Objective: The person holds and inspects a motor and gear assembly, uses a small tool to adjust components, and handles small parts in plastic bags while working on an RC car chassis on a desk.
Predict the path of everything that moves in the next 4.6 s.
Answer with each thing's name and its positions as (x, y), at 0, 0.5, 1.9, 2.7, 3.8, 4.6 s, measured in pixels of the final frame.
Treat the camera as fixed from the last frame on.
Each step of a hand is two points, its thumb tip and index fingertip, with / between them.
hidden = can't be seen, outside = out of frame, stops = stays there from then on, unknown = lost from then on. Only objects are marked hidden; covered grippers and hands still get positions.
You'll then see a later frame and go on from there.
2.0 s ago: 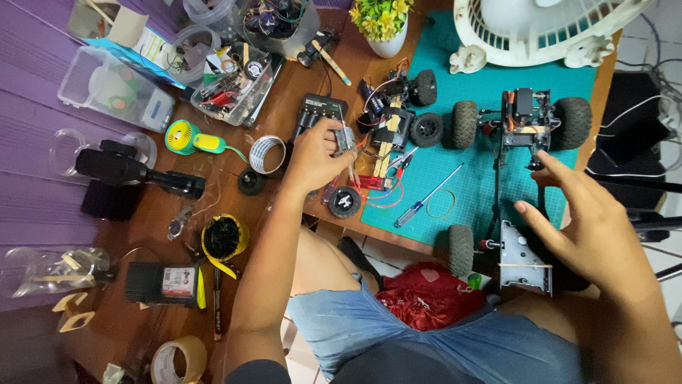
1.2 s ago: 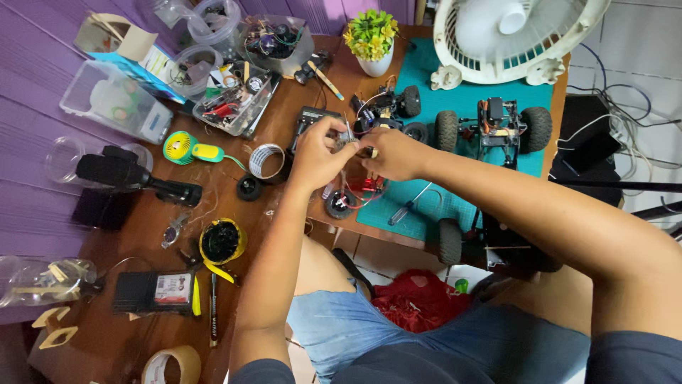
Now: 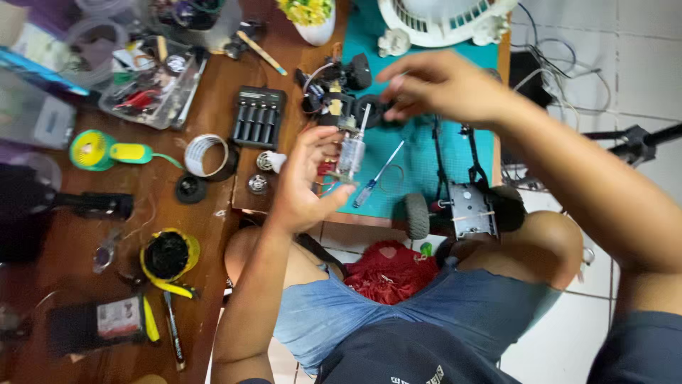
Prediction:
silver motor with gears and shaft: (351, 157) (407, 179) (392, 164) (401, 171) (395, 169) (391, 167)
left hand: (349, 188)/(333, 129) (403, 218)/(400, 163) (378, 180)/(377, 157) (385, 194)/(384, 165) (380, 177)/(378, 154) (376, 173)/(375, 150)
right hand: (401, 83)/(385, 84) (448, 135)/(443, 130) (433, 159)/(439, 160) (446, 176)/(445, 175) (441, 175)/(445, 172) (440, 162)/(432, 162)

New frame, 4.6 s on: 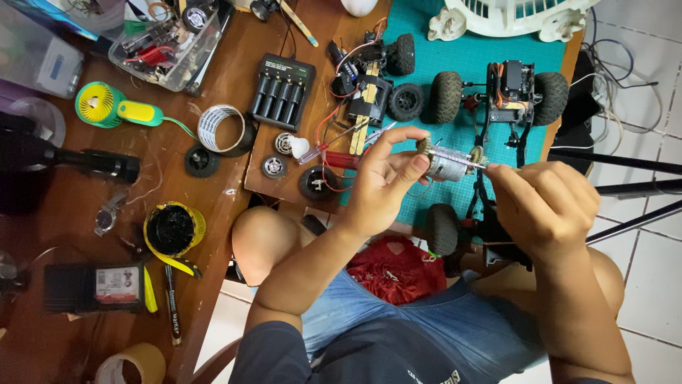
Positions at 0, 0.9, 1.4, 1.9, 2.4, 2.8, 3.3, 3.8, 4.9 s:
silver motor with gears and shaft: (448, 163) (449, 173) (455, 172) (457, 164) (453, 163) (433, 174) (429, 162) stops
red motor with metal gearbox: (155, 53) (155, 53) (155, 53) (155, 53) (155, 53) (155, 53) (155, 53) (155, 53) outside
left hand: (423, 163)/(424, 136) (427, 173)/(424, 147) (435, 183)/(438, 151) (430, 178)/(437, 146) (436, 187)/(433, 162) (429, 208)/(438, 194) (431, 205)/(440, 185) unknown
right hand: (500, 167)/(496, 167) (508, 175)/(499, 175) (494, 179)/(504, 173) (491, 177)/(500, 170) (508, 174)/(523, 161) (516, 183)/(529, 166) (507, 190)/(510, 168) (501, 187)/(501, 166) (499, 186)/(498, 163)

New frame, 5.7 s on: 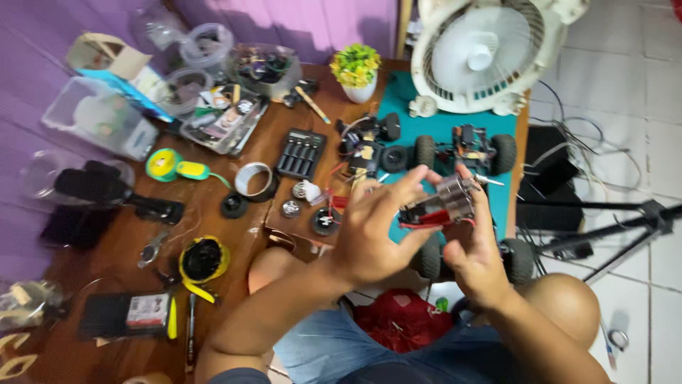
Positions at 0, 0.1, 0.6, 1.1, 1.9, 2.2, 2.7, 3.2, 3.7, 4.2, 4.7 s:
red motor with metal gearbox: (439, 205) (448, 207) (461, 210) (438, 226) (439, 238) (439, 236) (449, 270) (454, 314) (457, 322) (452, 335) (457, 338)
left hand: (432, 227)/(420, 168) (440, 234)/(429, 177) (425, 231)/(413, 201) (431, 217)/(413, 202) (423, 226)/(412, 225) (422, 229)/(409, 227) (428, 275)/(414, 269) (428, 309)/(418, 308) (425, 321)/(411, 313) (422, 339)/(410, 327) (421, 336)/(410, 327)
right hand: (452, 246)/(464, 171) (463, 230)/(464, 172) (487, 218)/(469, 174) (433, 248)/(434, 201) (447, 249)/(427, 228) (443, 255)/(428, 221) (434, 291)/(433, 243) (451, 332)/(436, 276) (461, 339)/(436, 279) (451, 348)/(432, 292) (456, 354)/(433, 292)

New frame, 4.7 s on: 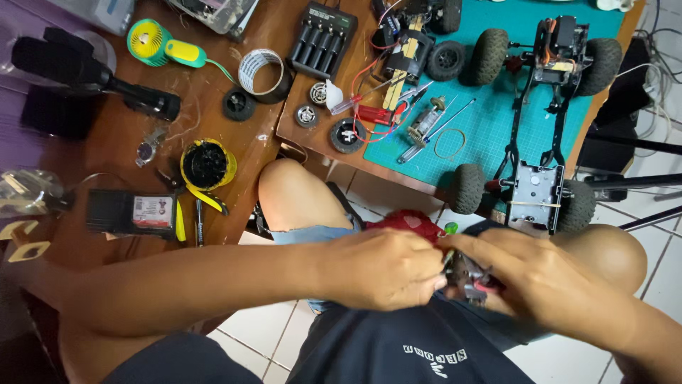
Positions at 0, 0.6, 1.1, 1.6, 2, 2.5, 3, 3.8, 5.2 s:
red motor with metal gearbox: (469, 277) (475, 246) (480, 242) (477, 243) (474, 242) (474, 240) (472, 244) (444, 180) (467, 131)
left hand: (437, 292)/(423, 279) (432, 254)/(426, 241) (431, 241)/(424, 235) (430, 243)/(425, 235) (427, 241)/(424, 235) (424, 238)/(421, 231) (423, 243)/(419, 239) (402, 203)/(401, 202) (395, 209)/(391, 204)
right hand: (468, 296)/(449, 233) (484, 271)/(459, 204) (470, 266)/(462, 204) (459, 263)/(460, 207) (458, 262)/(459, 207) (458, 261)/(458, 204) (456, 268)/(455, 208) (454, 188)/(426, 162) (500, 170)/(479, 133)

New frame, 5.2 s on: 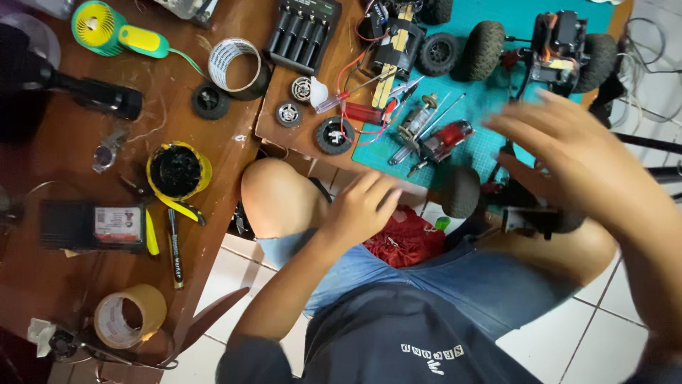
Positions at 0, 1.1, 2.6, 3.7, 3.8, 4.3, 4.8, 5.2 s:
left hand: (396, 194)/(391, 189) (330, 212)/(331, 199) outside outside outside outside outside outside
right hand: (506, 161)/(492, 123) outside outside outside outside outside outside outside

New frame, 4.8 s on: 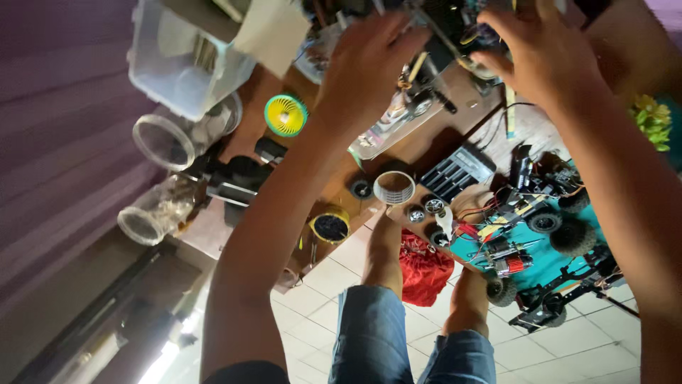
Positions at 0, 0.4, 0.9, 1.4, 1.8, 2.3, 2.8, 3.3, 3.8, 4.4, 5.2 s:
tangle of wires and circuit boards: (476, 23) (408, 47) (309, 81) stops
small clear plastic bag of parts: (332, 62) (332, 62) (332, 62) (332, 62) (332, 62) (332, 62) (332, 62) (332, 62) (336, 53) (431, 49) (385, 208)
zip bag with portrait photo: (390, 115) (390, 115) (378, 118) (395, 83) (405, 85) (383, 116) (369, 117) (361, 123) stops
small grey cylinder: hidden hidden (346, 111) (343, 117) (339, 117) (359, 128) hidden hidden hidden hidden hidden
left hand: (407, 60)/(422, 40) (316, 152)/(314, 140) (348, 144)/(332, 119) (344, 142)/(338, 134) (344, 142)/(334, 130) (361, 139)/(345, 126) (322, 90)/(312, 90) (317, 73)/(309, 82) (349, 173)/(343, 174) (325, 148)/(315, 147) (372, 231)/(366, 226)
right hand: (480, 54)/(494, 20) (449, 73)/(443, 68) (387, 129)/(375, 123) (425, 86)/(406, 76) (444, 92)/(418, 80) (394, 131)/(389, 119) (385, 140)/(353, 133) (398, 137)/(376, 125) (344, 60)/(321, 29) (446, 59)/(458, 58) (395, 224)/(394, 217)

